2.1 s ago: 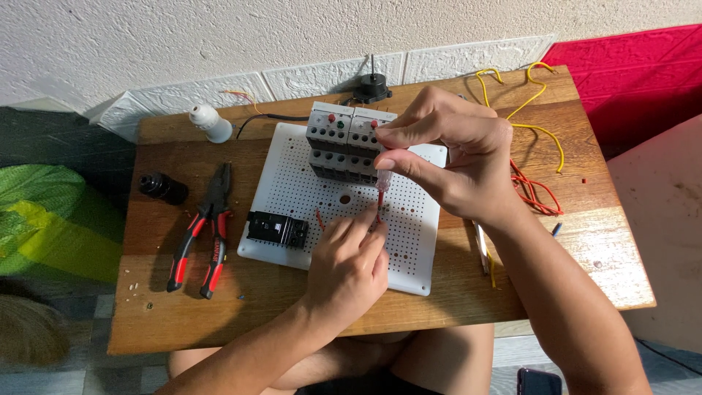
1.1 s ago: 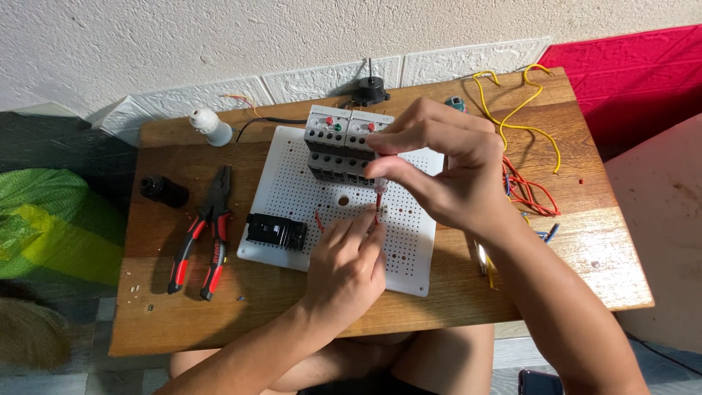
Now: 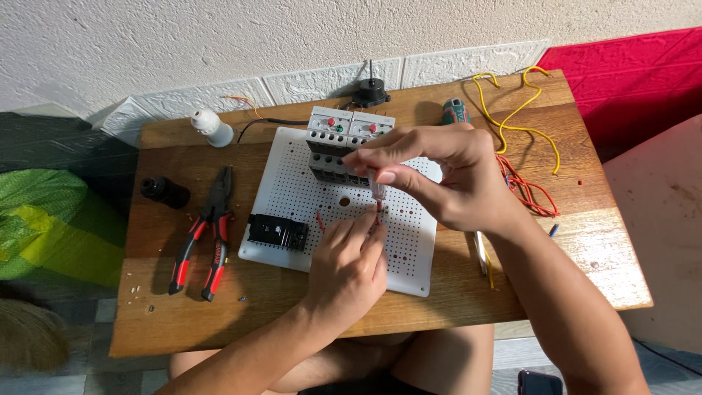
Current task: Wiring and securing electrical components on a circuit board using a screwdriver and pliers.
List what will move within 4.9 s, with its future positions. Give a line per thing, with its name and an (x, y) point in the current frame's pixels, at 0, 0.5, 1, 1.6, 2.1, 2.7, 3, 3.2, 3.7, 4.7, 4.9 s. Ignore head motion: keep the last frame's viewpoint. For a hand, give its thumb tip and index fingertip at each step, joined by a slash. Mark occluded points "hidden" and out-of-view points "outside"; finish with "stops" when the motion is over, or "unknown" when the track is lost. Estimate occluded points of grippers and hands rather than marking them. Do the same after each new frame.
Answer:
right hand: (376, 178)/(364, 160) (357, 160)/(370, 152) (373, 180)/(367, 156) (344, 189)/(351, 149) (357, 184)/(362, 150) (369, 179)/(369, 149) (378, 170)/(385, 140) (365, 165)/(377, 136) (369, 183)/(365, 158) (368, 187)/(368, 165) (364, 173)/(376, 158)

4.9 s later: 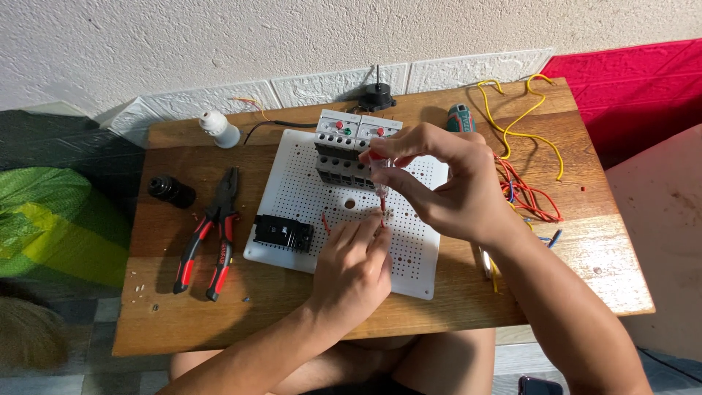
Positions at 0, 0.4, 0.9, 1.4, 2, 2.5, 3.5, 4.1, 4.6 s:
clear and red tester screwdriver: (381, 187) (382, 183) (381, 193) (381, 183) (383, 184) (374, 197) (383, 185) (390, 176) (386, 158)
right hand: (371, 176)/(383, 161) (358, 176)/(371, 167) (368, 183)/(387, 175) (355, 186)/(370, 169) (363, 172)/(382, 157) (367, 189)/(371, 178) (388, 179)/(381, 156) (405, 165)/(388, 160) (408, 148)/(383, 154)

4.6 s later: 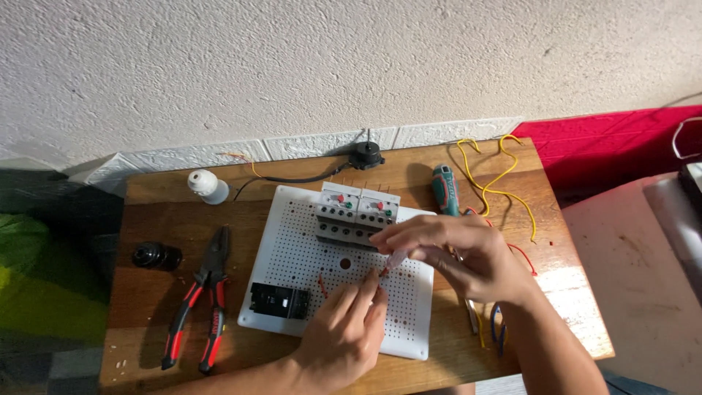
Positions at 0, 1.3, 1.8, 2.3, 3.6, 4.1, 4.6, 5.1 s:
clear and red tester screwdriver: (395, 259) (386, 278) (388, 270) (384, 270) (391, 268) (388, 268) (390, 267) (393, 265)
left hand: (379, 305)/(382, 293) (374, 314)/(381, 299) (417, 369)/(381, 297) stops
right hand: (415, 252)/(391, 254) (394, 281)/(383, 274) (393, 269)/(388, 250) (388, 274)/(385, 256) (403, 273)/(400, 246) (390, 271)/(391, 239) (387, 260)/(395, 238) (394, 264)/(401, 246)

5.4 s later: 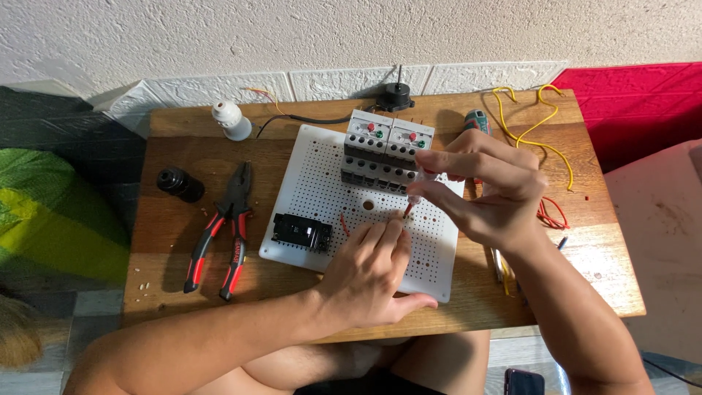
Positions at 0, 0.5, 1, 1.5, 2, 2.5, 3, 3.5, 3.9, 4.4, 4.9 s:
clear and red tester screwdriver: (418, 192) (419, 188) (420, 188) (429, 175) (486, 132) (481, 150) (480, 185) (467, 192) stops
large green-handled screwdriver: (476, 124) (476, 124) (476, 124) (476, 124) (476, 124) (476, 124) (476, 124) (476, 124) (476, 124) (474, 154) (618, 84)
left hand: (438, 307)/(404, 230) (437, 307)/(403, 231) (438, 307)/(403, 232) (434, 302)/(405, 235) (440, 301)/(412, 252) (444, 292)/(417, 252) (396, 239)/(388, 225) (384, 279)/(373, 244) (374, 266)/(372, 241) (381, 242)/(375, 229) (359, 213)/(363, 169)
right hand: (407, 187)/(423, 161) (406, 169)/(428, 147) (407, 169)/(432, 142) (429, 151)/(441, 125) (504, 99)/(530, 73) (500, 122)/(527, 79) (468, 145)/(472, 133) (458, 158)/(458, 140) (453, 155)/(455, 140) (467, 133)/(485, 113) (613, 53)/(613, 18)

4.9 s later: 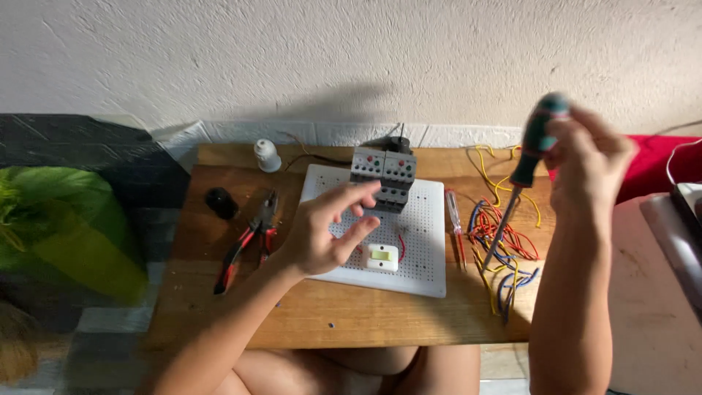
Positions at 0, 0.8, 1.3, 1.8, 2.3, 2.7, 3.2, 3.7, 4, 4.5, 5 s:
large green-handled screwdriver: (537, 140) (359, 125) (361, 140) (312, 150) (319, 153) (326, 160) (331, 143) (326, 155) (327, 143) (319, 150) (327, 146)
left hand: (374, 222)/(378, 190) (371, 167)/(362, 92) (367, 188)/(384, 107) (343, 182)/(352, 117) (368, 156)/(375, 130) (387, 160)/(371, 125) (334, 163)/(376, 121) (382, 145)/(349, 120) (327, 159)/(371, 120) (382, 152)/(347, 112) (342, 161)/(367, 107)
right hand: (550, 124)/(549, 102) (365, 240)/(364, 227) (361, 261)/(364, 236) (359, 245)/(374, 248) (359, 250)/(370, 238) (361, 247)/(374, 249) (353, 246)/(364, 241) (358, 247)/(359, 243) (358, 248)/(358, 241) (359, 247)/(363, 244) (361, 248)/(370, 244)

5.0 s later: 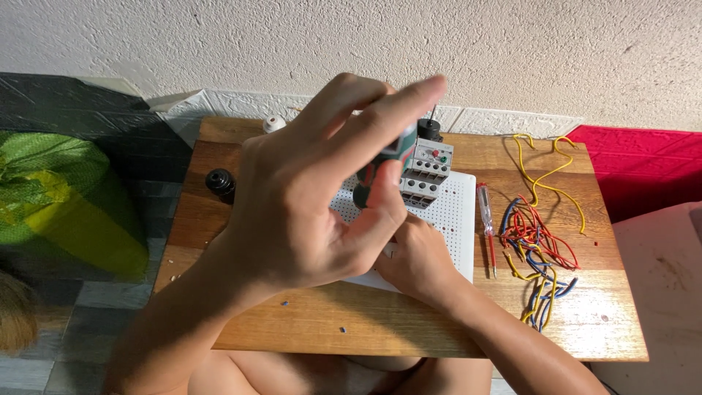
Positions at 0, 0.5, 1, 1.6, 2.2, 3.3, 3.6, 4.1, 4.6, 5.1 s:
large green-handled screwdriver: (391, 151) (409, 160) (417, 177) (399, 164) (404, 183) (415, 178) stops
left hand: (386, 160)/(434, 85) (456, 180)/(439, 107) (419, 182)/(467, 127) (470, 212)/(438, 141) (435, 178)/(451, 130) (446, 169)/(453, 125) (448, 170)/(452, 126) (447, 165)/(452, 123) stops
right hand: (378, 245)/(389, 241) (370, 233)/(375, 203) (384, 233)/(388, 222) (377, 241)/(381, 224) (380, 248)/(386, 236) (376, 256)/(378, 239) (388, 260)/(388, 241) (380, 251)/(377, 230) (382, 251)/(376, 227) (381, 248)/(374, 222)

